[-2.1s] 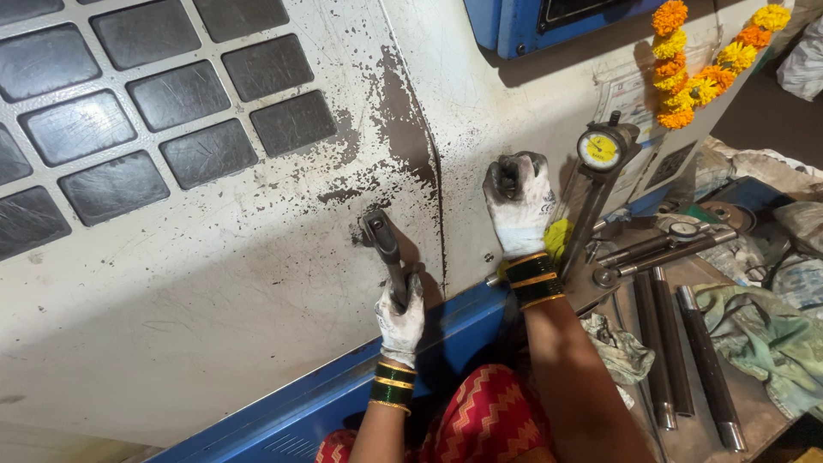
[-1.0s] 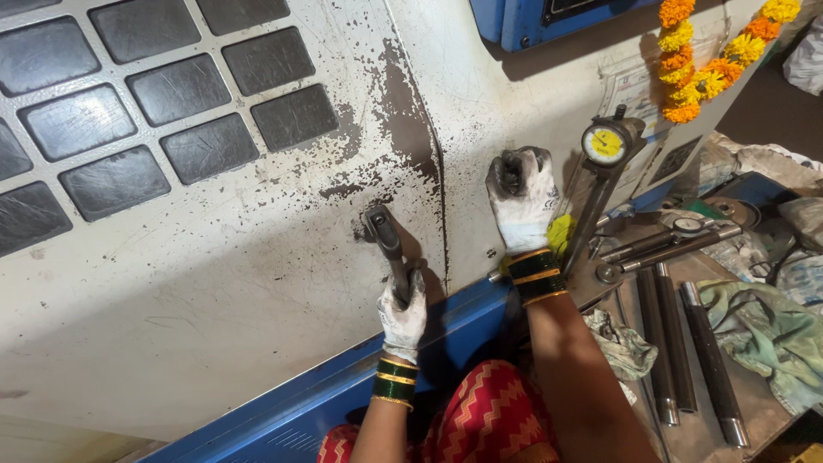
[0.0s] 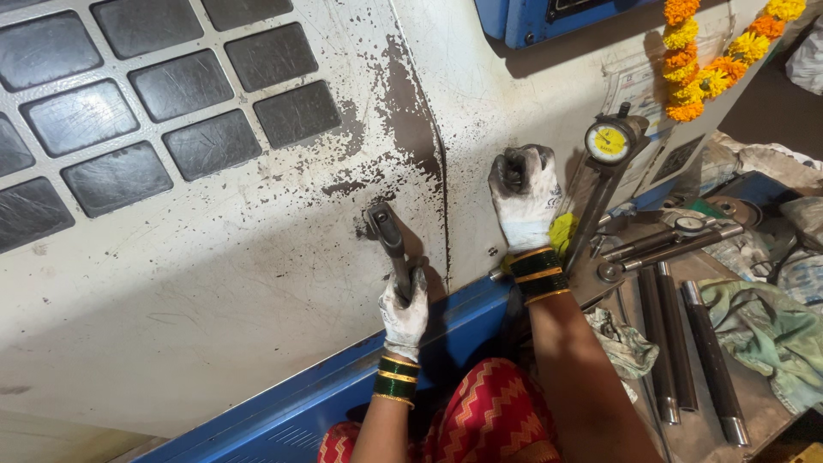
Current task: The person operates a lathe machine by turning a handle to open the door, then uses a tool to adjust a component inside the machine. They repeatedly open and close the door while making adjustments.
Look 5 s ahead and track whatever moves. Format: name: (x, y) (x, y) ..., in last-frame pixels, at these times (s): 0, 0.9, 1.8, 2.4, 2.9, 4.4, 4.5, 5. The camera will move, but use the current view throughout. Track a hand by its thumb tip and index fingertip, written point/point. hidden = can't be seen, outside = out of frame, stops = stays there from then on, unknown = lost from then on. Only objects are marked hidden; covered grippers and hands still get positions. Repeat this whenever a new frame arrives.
white sliding lathe door with window grid and black handle: (229, 210) (228, 209) (228, 209) (230, 206) (232, 209) (171, 219) (165, 221) (119, 238)
left hand: (420, 272)/(416, 258) (419, 273)/(416, 259) (420, 273)/(418, 267) (422, 272)/(419, 258) (422, 272)/(418, 258) (419, 260)/(414, 247) (414, 260)/(406, 249) (381, 278)/(373, 267)
right hand: (499, 162)/(513, 156) (497, 161)/(513, 156) (499, 160)/(514, 156) (501, 160)/(515, 155) (502, 160)/(516, 155) (494, 147)/(509, 139) (496, 145)/(511, 138) (581, 129)/(571, 118)

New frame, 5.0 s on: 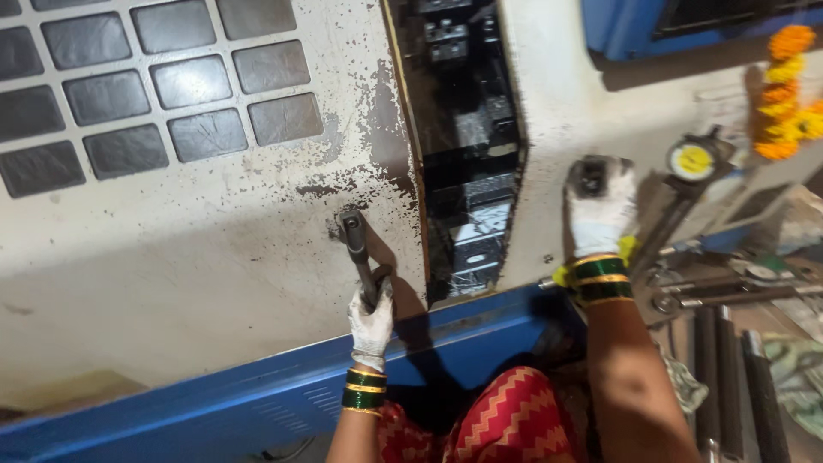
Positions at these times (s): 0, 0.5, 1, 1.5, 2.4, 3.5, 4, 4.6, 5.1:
white sliding lathe door with window grid and black handle: (161, 199) (117, 226) (136, 234) (105, 256) (112, 263) (116, 247) (126, 236) (146, 230) (155, 232)
dark steel tube with two shiny machined ends: hidden hidden (460, 108) (460, 108) (454, 126) (539, 164) (577, 216) (605, 251) (592, 280)
left hand: (389, 284)/(384, 272) (346, 302)/(337, 293) (321, 305)/(316, 297) (319, 319)/(315, 314) (333, 329)/(324, 323) (328, 307)/(323, 310) (319, 301)/(309, 304) (309, 303)/(300, 299) (304, 308)/(296, 303)
right hand: (618, 172)/(610, 159) (646, 167)/(673, 157) (705, 160)/(720, 152) (531, 188)/(540, 168) (461, 120)/(452, 130) (528, 165)/(532, 156) (550, 230)/(552, 215) (564, 268)/(568, 258) (552, 300)/(553, 275)

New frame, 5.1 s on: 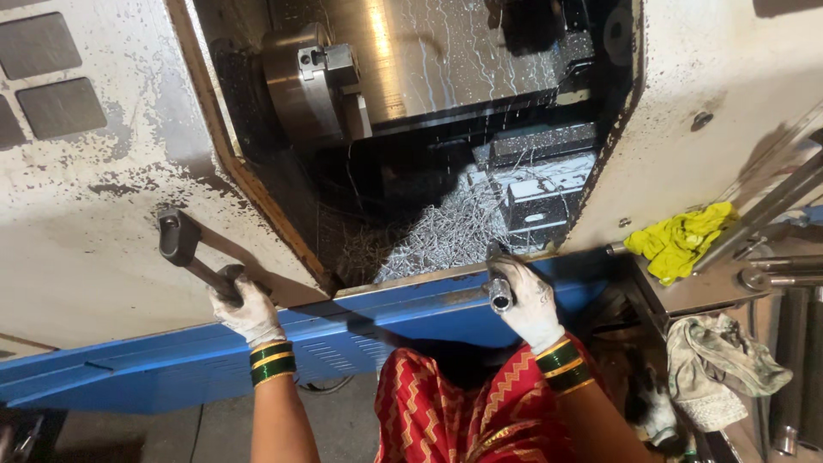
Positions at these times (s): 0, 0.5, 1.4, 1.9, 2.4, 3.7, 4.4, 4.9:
white sliding lathe door with window grid and black handle: (77, 193) (76, 193) (260, 271) stops
dark steel tube with two shiny machined ends: (499, 280) (503, 275) (788, 326) outside outside (759, 350) (808, 358) (808, 358)
right hand: (493, 286)/(496, 261) (497, 282)/(498, 258) (735, 345)/(748, 314) (790, 370)/(816, 358) (801, 333)/outside (729, 346)/(750, 333) (811, 404)/outside (822, 391)/(822, 389)

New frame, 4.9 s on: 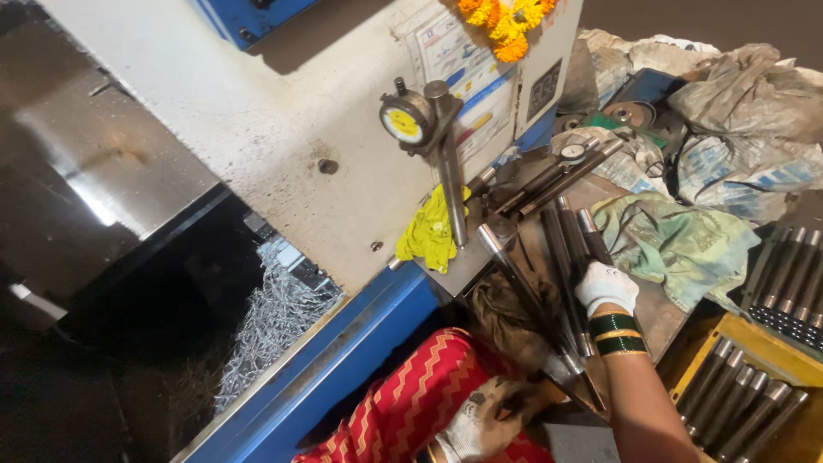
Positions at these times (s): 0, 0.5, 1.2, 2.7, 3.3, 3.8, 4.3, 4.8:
dark steel tube with one shiny machined end: (575, 244) (574, 242) (565, 279) (46, 461) (83, 267) (71, 232) (14, 245) outside
right hand: (587, 280)/(590, 275) (586, 268)/(599, 264) (573, 277)/(571, 273) (267, 293)/(258, 315) (218, 206)/(212, 208) (179, 166)/(188, 175) (95, 201)/(103, 210) (116, 237)/(114, 177)

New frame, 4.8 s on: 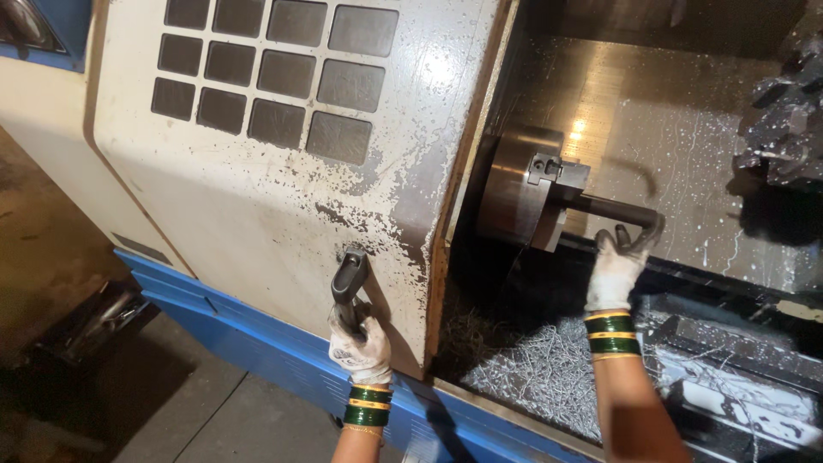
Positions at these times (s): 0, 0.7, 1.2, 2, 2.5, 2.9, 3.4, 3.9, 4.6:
white sliding lathe door with window grid and black handle: (260, 186) (259, 189) (261, 188) (268, 175) (284, 198) (290, 261) (365, 309) (179, 335) outside
dark steel tube with one shiny machined end: (604, 208) (589, 204) (591, 203) (618, 249) (618, 249) hidden hidden hidden hidden
left hand: (365, 316)/(343, 300) (365, 316)/(342, 301) (366, 316)/(344, 299) (373, 305)/(354, 289) (410, 360)/(386, 330) outside outside outside outside
right hand: (596, 237)/(665, 212) (568, 235)/(631, 210) (569, 233)/(620, 214) (677, 258)/(687, 223) unknown

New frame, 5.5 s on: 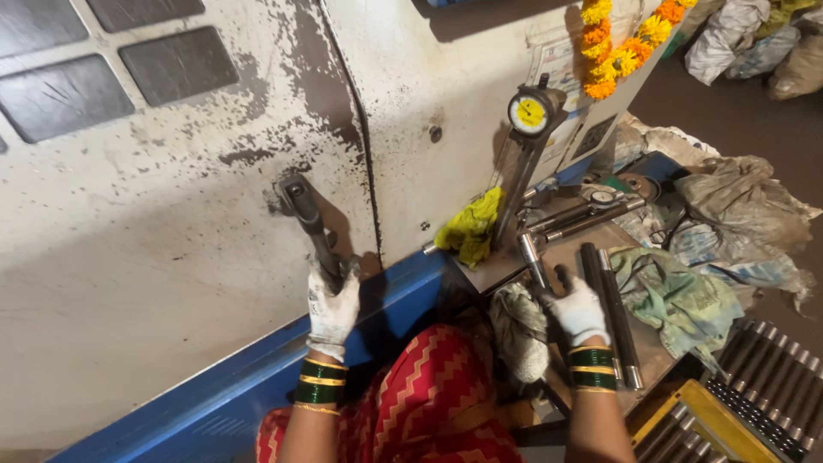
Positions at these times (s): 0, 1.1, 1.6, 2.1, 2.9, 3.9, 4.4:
dark steel tube with two shiny machined ends: (550, 302) (620, 261) (573, 269) (609, 259) (561, 257) (541, 257) (545, 258)
left hand: (355, 273)/(332, 250) (354, 259)/(325, 235) (358, 266)/(324, 249) (400, 298)/(365, 276) (497, 343)/(484, 312) (486, 346)/(487, 318) (492, 346)/(491, 320)
right hand: (547, 300)/(570, 272) (590, 269)/(609, 253) (553, 287)/(562, 265) (573, 267)/(589, 252) (538, 276)/(541, 259) (528, 274)/(535, 256) (530, 278)/(549, 260)

